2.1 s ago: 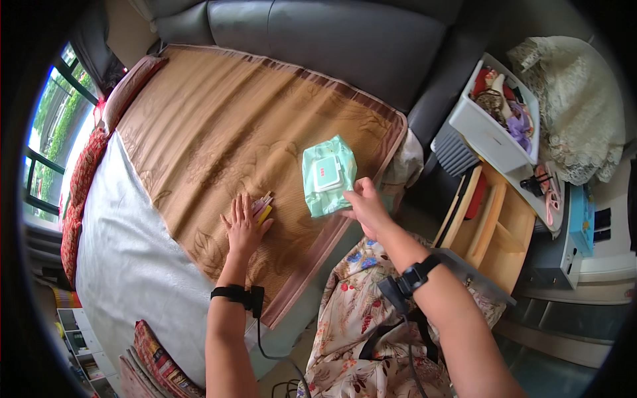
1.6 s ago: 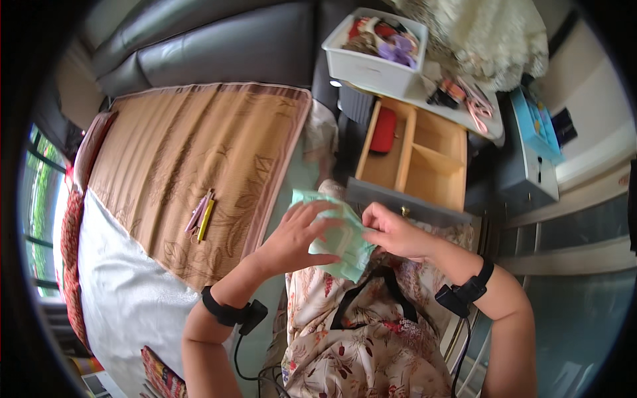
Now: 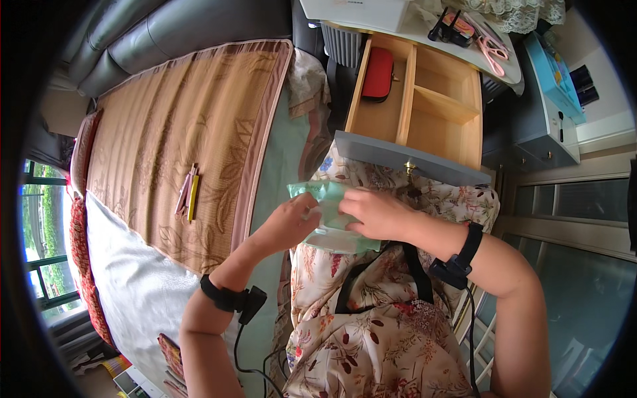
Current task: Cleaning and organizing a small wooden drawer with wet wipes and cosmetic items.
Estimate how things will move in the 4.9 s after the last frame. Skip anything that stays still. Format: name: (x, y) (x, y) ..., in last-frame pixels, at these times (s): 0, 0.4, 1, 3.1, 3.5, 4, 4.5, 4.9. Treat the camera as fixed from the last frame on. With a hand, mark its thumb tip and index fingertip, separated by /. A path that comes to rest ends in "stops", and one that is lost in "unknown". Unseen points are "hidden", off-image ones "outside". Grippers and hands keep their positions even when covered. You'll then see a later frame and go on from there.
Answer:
green wet wipes pack: (333, 217) (335, 221) (342, 207) (206, 131) stops
white wet wipe: hidden (334, 206) (408, 196) (395, 123) (473, 132) (457, 145) (463, 122) (388, 60)
red zippered case: (377, 74) (377, 74) (377, 74) (377, 74) (383, 70) (370, 67) (367, 81) (334, 97)
left hand: (317, 215)/(312, 209) (321, 218)/(318, 212) (341, 224)/(341, 192) (391, 97)/(394, 96) (374, 96)/(371, 76) (364, 106)/(378, 92) (337, 90)/(344, 81) (300, 101)/(311, 98)
right hand: (348, 222)/(346, 214) (340, 209)/(344, 206) (416, 164)/(401, 165) (408, 120)/(404, 100) (480, 122)/(468, 120) (466, 140)/(453, 141) (474, 119)/(461, 116) (392, 83)/(389, 68)

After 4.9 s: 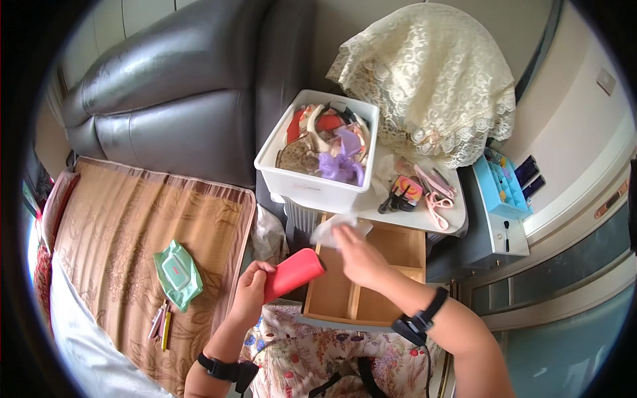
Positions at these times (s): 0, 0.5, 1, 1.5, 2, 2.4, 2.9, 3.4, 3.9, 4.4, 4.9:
white wet wipe: (338, 229) (333, 242) (334, 245) (335, 247) (336, 251) (338, 229) (334, 266) (341, 231) (332, 252) (327, 245) (329, 268)
red zippered case: (292, 275) (322, 310) (320, 313) (320, 298) (323, 309) (324, 311) (216, 244) (221, 242) stops
left hand: (262, 273)/(271, 272) (313, 282)/(322, 281) (312, 286)/(321, 290) (312, 274)/(318, 276) (316, 289)/(318, 290) (316, 292)/(318, 293) (205, 244)/(199, 239) (318, 279)/(319, 242) (313, 272)/(317, 247) (311, 270)/(317, 246) (315, 291)/(322, 280)
right hand: (342, 253)/(340, 235) (335, 256)/(335, 249) (342, 281)/(342, 270) (346, 264)/(351, 262) (343, 279)/(340, 272) (345, 258)/(346, 252) (340, 288)/(335, 272) (338, 257)/(338, 245) (331, 283)/(325, 257) (330, 277)/(327, 266) (391, 310)/(385, 283)

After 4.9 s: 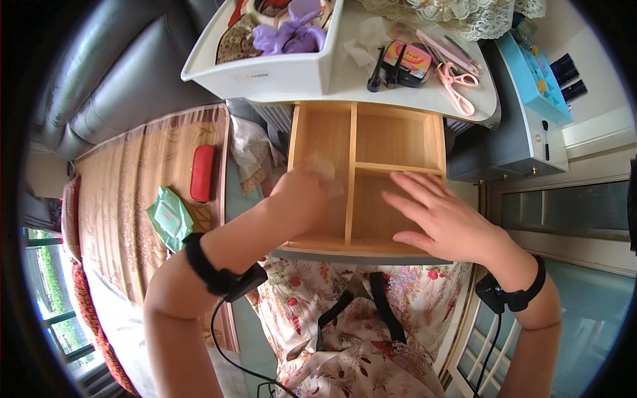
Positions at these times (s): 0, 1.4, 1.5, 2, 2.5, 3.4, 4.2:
white wet wipe: (323, 173) (321, 123) (327, 133) (328, 116) (329, 114) (310, 158) (334, 131)
left hand: (308, 205)/(316, 189) (322, 166)/(329, 143) (322, 179)/(331, 156) (321, 160)/(333, 134) (326, 151)/(333, 129) (300, 178)/(301, 171) (330, 137)/(329, 126)
right hand: (401, 231)/(392, 191) (406, 237)/(400, 209) stops

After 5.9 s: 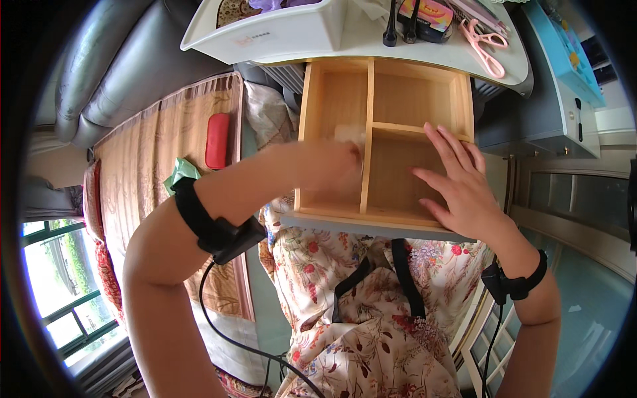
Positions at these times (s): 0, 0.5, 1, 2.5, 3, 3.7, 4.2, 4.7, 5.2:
white wet wipe: (349, 139) (358, 97) (345, 149) (355, 162) (352, 201) (349, 194) (346, 189) (355, 170) hidden
left hand: (325, 181)/(347, 170) (341, 106)/(356, 87) (332, 186)/(358, 177) (353, 154)/(356, 149) (348, 201)/(358, 200) (319, 197)/(319, 194) (346, 185)/(347, 184) (357, 156)/(357, 146) (324, 200)/(319, 197)

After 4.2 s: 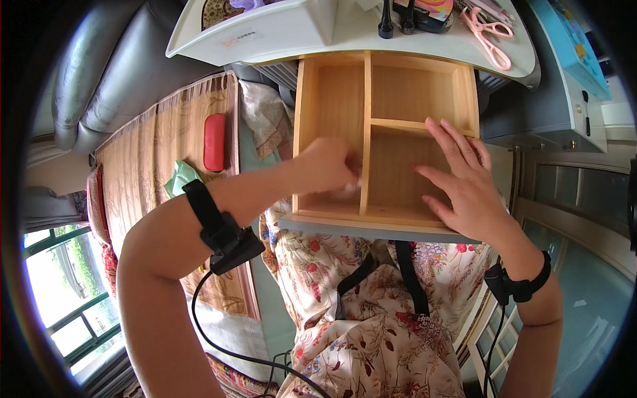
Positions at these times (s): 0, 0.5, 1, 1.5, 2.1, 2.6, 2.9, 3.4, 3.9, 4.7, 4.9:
white wet wipe: (347, 187) (356, 167) hidden hidden hidden hidden (331, 195) (346, 195) (354, 191) (406, 250) (404, 255)
left hand: (347, 183)/(348, 182) (358, 153)/(357, 143) (325, 199)/(320, 196) (322, 191)/(312, 186) (313, 98)/(313, 90) (312, 194)/(313, 191) (330, 199)/(323, 195) (353, 204)/(359, 200) (343, 188)/(365, 180) (382, 260)/(404, 227) (389, 267)/(408, 229)
right hand: (435, 199)/(427, 175) (435, 202)/(426, 178) (435, 199)/(428, 178) (430, 203)/(424, 181) (432, 203)/(426, 180) (432, 200)/(427, 179) (428, 200)/(425, 180) (430, 197)/(426, 177) (439, 184)/(429, 166) (433, 261)/(428, 214) (434, 259)/(427, 216)

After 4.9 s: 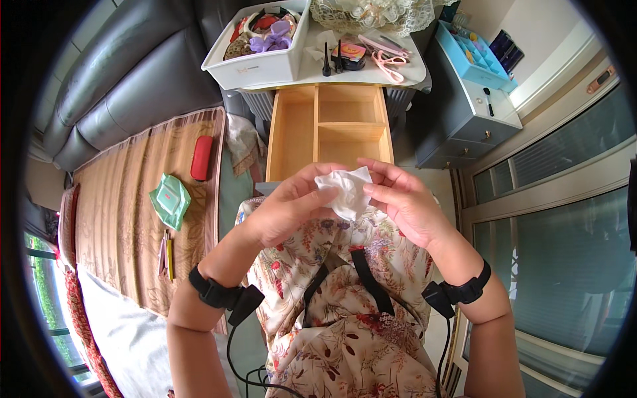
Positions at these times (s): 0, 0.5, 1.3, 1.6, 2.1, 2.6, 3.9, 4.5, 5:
white wet wipe: (345, 191) (351, 189) (346, 170) (344, 178) (366, 112) (351, 115) (339, 117) (339, 112) (349, 118)
left hand: (334, 188)/(345, 171) (335, 201)/(340, 165) (341, 179)/(336, 168) (335, 165)/(342, 159) (313, 145)/(321, 133) (313, 147)/(326, 136) (300, 130)/(317, 124) (304, 133)/(319, 128) (309, 135)/(317, 130)
right hand: (367, 188)/(358, 167) (374, 177)/(368, 170) (361, 181)/(354, 162) (353, 198)/(354, 169) (373, 110)/(367, 102) (342, 142)/(343, 140) (339, 142)/(331, 145) (344, 135)/(327, 123) (368, 131)/(356, 123)

